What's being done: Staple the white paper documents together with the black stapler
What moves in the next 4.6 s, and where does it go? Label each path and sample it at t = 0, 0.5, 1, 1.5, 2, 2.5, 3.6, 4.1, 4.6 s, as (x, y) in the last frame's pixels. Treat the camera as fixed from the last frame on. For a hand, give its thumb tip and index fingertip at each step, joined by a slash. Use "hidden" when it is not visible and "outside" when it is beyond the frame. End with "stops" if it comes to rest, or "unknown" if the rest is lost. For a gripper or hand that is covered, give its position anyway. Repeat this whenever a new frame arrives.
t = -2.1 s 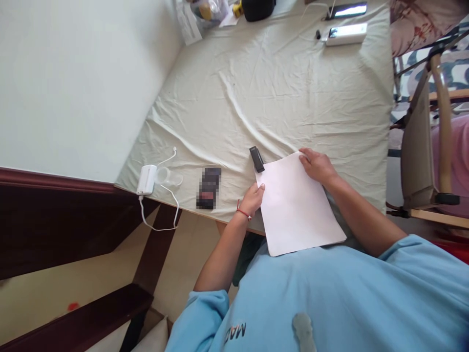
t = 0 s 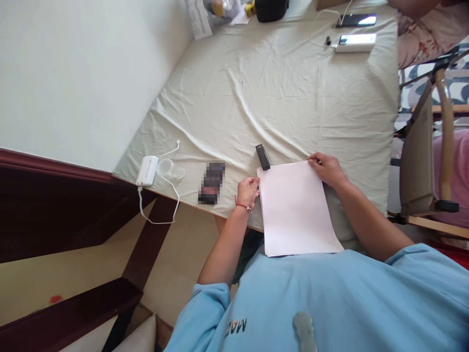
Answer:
stack of white paper sheets: (296, 209) (296, 210) (296, 209) (298, 210) (298, 210) (302, 209) (313, 216) (305, 190) (278, 186)
left hand: (261, 176)/(259, 181) (262, 176)/(258, 182) (261, 176)/(260, 181) (261, 177)/(263, 181) (263, 177)/(262, 182) (267, 176)/(266, 179) (281, 182)/(281, 187) (265, 163)/(265, 171) (261, 197)/(262, 195)
right hand: (310, 161)/(306, 162) (307, 163)/(302, 163) (285, 163)/(280, 163) (278, 166)/(275, 168) (278, 166)/(275, 166) (275, 170)/(264, 161) (311, 166)/(309, 154) (331, 174)/(327, 176) unknown

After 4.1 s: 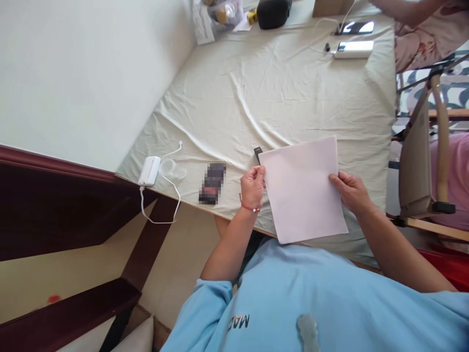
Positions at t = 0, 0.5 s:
stack of white paper sheets: (304, 191) (278, 186)
left hand: (265, 163)/(265, 172) (261, 197)/(262, 196)

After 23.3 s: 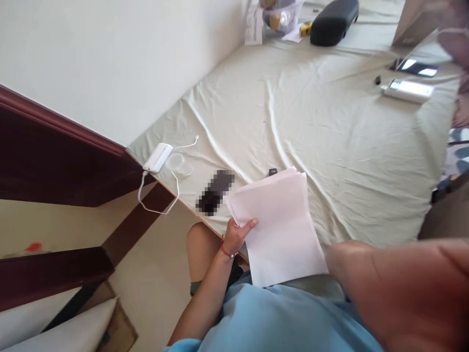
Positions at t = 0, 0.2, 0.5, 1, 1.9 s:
stack of white paper sheets: (278, 227) (276, 231) (272, 236) (275, 235) (286, 234)
left hand: (258, 220)/(256, 215) (255, 224)/(254, 216) (251, 229)/(252, 215) (257, 222)/(258, 212) (255, 200)/(247, 180)

